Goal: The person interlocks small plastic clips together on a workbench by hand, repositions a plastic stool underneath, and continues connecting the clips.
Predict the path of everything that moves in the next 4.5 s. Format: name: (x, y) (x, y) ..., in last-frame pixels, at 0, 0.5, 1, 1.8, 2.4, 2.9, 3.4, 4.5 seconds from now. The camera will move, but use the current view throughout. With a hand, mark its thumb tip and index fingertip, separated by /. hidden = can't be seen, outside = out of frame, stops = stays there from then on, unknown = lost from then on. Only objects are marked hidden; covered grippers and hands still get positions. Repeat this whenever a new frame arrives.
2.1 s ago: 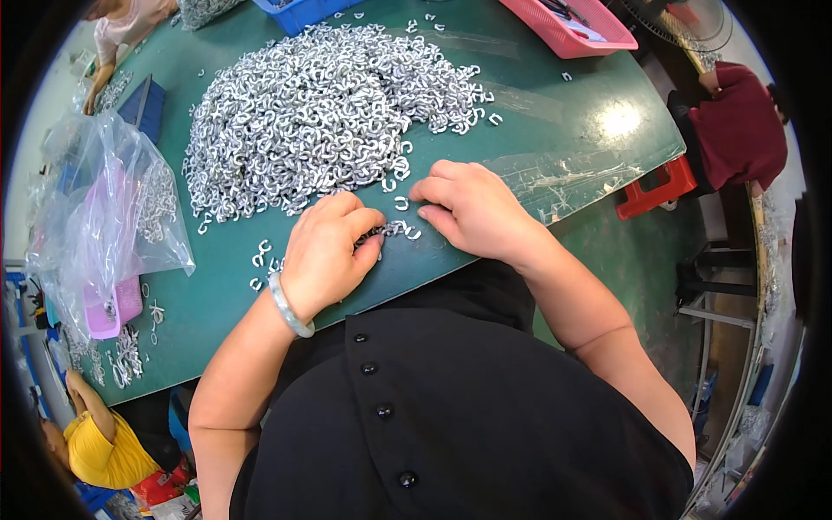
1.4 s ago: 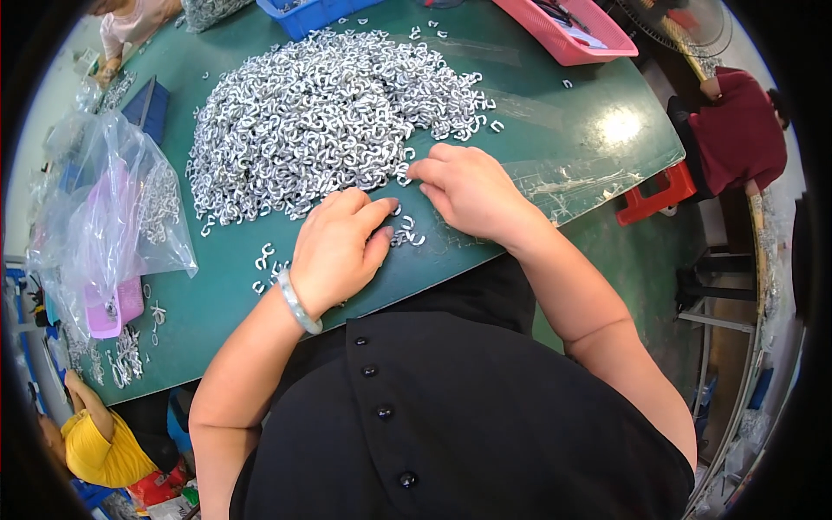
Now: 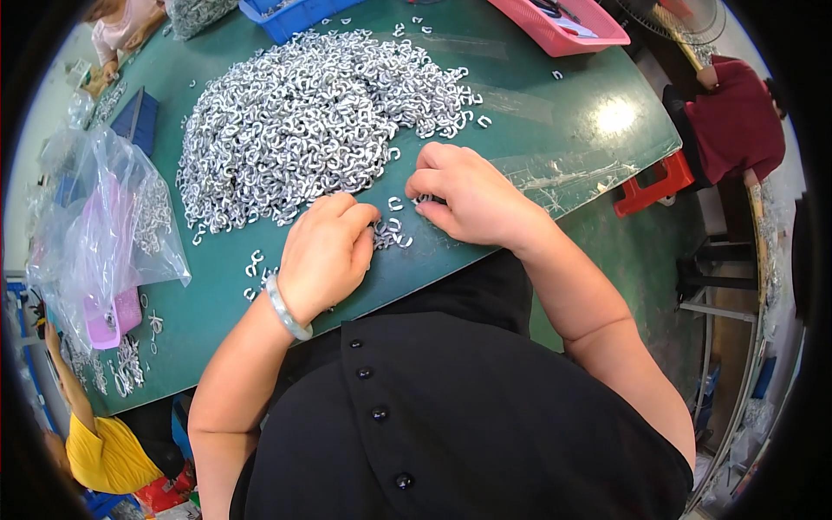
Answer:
white C-shaped plastic clip: (424, 199) (423, 198) (422, 197) (430, 205) (421, 222) stops
left hand: (366, 229)/(374, 217) (360, 245)/(366, 231) (360, 251)/(370, 237) (357, 248)/(366, 236) (367, 252)/(377, 233) (357, 250)/(369, 229) (381, 240)/(394, 213) (401, 242)/(407, 221)
right hand: (424, 207)/(417, 196) (414, 235)/(415, 239) (445, 187)/(438, 182) (443, 206)/(445, 195) (405, 168)/(404, 156) (415, 200)/(404, 194) (436, 223)/(425, 212) (431, 231)/(439, 225)

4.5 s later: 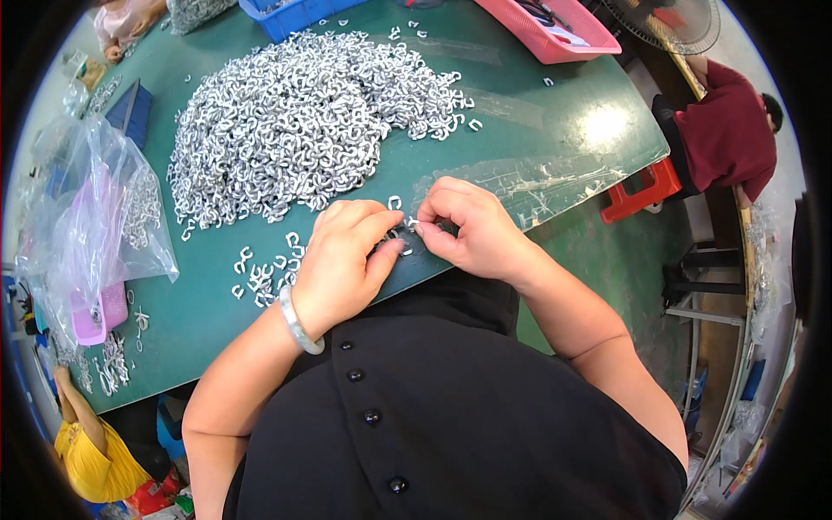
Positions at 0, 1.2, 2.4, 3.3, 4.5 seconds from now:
left hand: (391, 240)/(398, 220) (393, 227)/(388, 224) (342, 219)/(344, 194) (360, 218)/(368, 203) (346, 218)/(356, 201)
right hand: (422, 230)/(429, 225) (410, 222)/(409, 222) (386, 188)/(367, 170) (399, 190)/(399, 185) (409, 207)/(397, 200)

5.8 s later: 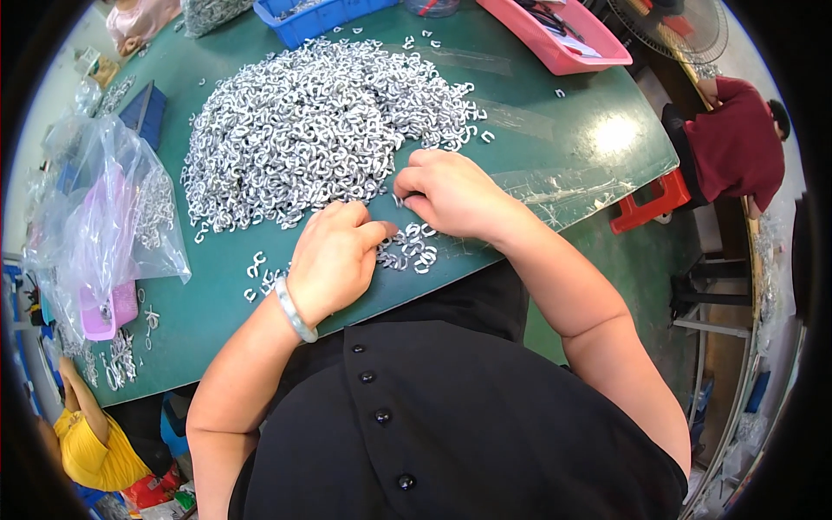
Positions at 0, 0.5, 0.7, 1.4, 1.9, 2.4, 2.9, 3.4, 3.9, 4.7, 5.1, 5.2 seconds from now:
left hand: (367, 236)/(384, 227) (340, 226)/(354, 209) (344, 227)/(358, 207) (338, 228)/(351, 218) (338, 243)/(355, 227) (361, 239)/(364, 225) (358, 243)/(353, 236) (355, 245)/(351, 240) (358, 240)/(355, 234) (356, 245)/(356, 231) (353, 243)/(357, 233) (345, 229)/(350, 216)
right hand: (411, 198)/(400, 187) (398, 201)/(405, 195) (393, 193)/(395, 187) (393, 201)/(385, 194) (390, 208)/(391, 199) (404, 209)/(407, 206) (393, 209)/(393, 204) (400, 207)/(400, 203) (403, 201)/(408, 202) (403, 225)/(399, 222) (373, 206)/(378, 197) (365, 202)/(377, 195)

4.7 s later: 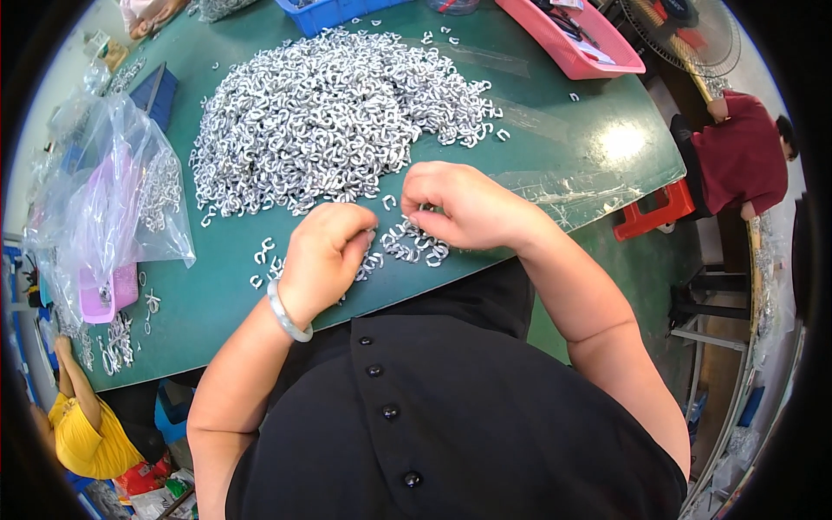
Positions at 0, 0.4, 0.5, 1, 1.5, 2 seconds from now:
left hand: (369, 236)/(369, 221) (365, 233)/(370, 223) (358, 218)/(363, 206) unknown
right hand: (417, 217)/(413, 214) (387, 198)/(392, 189) (378, 193)/(391, 186) (380, 188)/(392, 184) (415, 172)/(413, 174) (408, 180)/(406, 174)

